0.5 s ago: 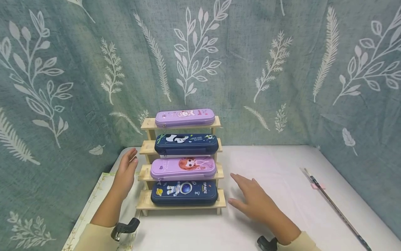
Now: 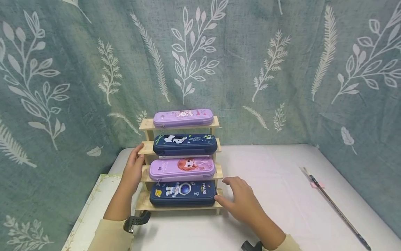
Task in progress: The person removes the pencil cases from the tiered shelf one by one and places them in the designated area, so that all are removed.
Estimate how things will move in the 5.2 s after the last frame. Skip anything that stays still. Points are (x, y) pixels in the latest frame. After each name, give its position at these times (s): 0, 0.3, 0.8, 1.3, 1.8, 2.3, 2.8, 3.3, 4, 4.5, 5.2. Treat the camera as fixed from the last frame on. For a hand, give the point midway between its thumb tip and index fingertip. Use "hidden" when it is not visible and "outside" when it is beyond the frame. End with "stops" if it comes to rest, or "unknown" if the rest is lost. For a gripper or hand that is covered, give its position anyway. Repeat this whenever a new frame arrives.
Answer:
navy astronaut pencil case: (183, 192) (183, 192) (183, 193) (183, 193) (183, 195) (190, 196) (198, 197) (209, 200) (226, 203) (241, 200) (255, 191)
left hand: (149, 147) (149, 148) (153, 151) (153, 154) (151, 155) stops
right hand: (222, 186) (217, 187) (211, 189) (211, 192) (212, 192) (216, 192) (224, 191) (236, 193) (253, 196) (267, 194) (279, 187)

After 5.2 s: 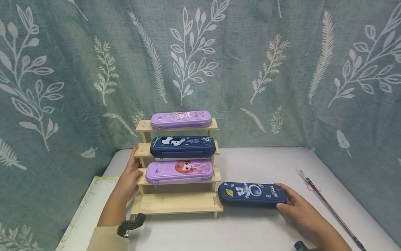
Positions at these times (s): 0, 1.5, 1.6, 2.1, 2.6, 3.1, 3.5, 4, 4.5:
navy astronaut pencil case: (253, 194) (256, 168) stops
right hand: (277, 190) (277, 166) (276, 166) (276, 167) (276, 167) (279, 168) (257, 163) (223, 169) (211, 168)

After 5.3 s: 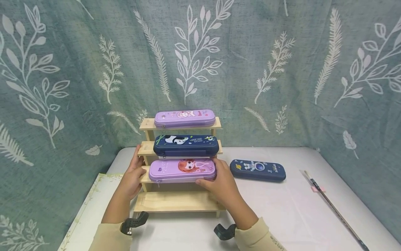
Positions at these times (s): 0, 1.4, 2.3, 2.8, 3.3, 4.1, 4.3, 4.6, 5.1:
pink-purple pencil case with red-haired girl: (183, 170) (189, 173) (207, 175) (219, 175) (230, 174) (261, 172) (264, 174) (264, 181) (263, 186)
right hand: (209, 166) (215, 171) (233, 172) (244, 172) (255, 171) (283, 172) (286, 175) (286, 180) (284, 183)

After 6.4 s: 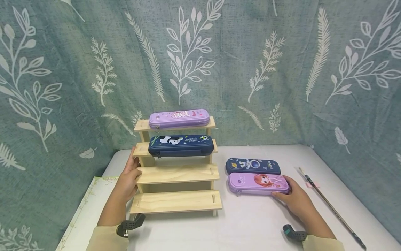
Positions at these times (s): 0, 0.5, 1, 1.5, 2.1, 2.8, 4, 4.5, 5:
navy panda pencil case: (181, 144) (181, 144) (181, 144) (181, 144) (181, 144) (181, 144) (182, 149) (188, 152) (197, 158)

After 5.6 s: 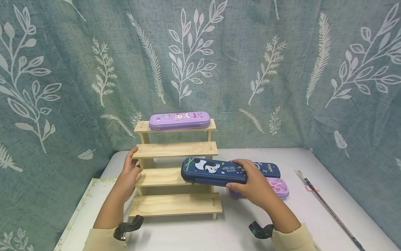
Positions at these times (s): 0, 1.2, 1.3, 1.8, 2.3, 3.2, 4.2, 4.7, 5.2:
navy panda pencil case: (215, 172) (255, 184) (257, 186) (262, 197) (264, 206) (264, 206) (264, 206) (251, 205) (251, 205)
right hand: (233, 170) (269, 184) (272, 186) (277, 197) (279, 204) (280, 204) (281, 202) (260, 171) (230, 145)

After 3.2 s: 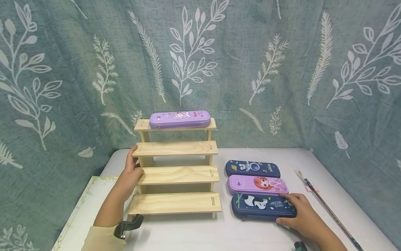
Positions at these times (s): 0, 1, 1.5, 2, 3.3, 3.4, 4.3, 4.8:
navy panda pencil case: (264, 206) (264, 206) (251, 205) stops
lavender pencil case with white cartoon character: (180, 119) (180, 119) (180, 119) (180, 119) (179, 119) (179, 119) (180, 120) (185, 124)
right hand: (280, 204) (281, 203) (259, 171) (230, 144) (199, 115) (199, 115) (200, 118) (207, 122)

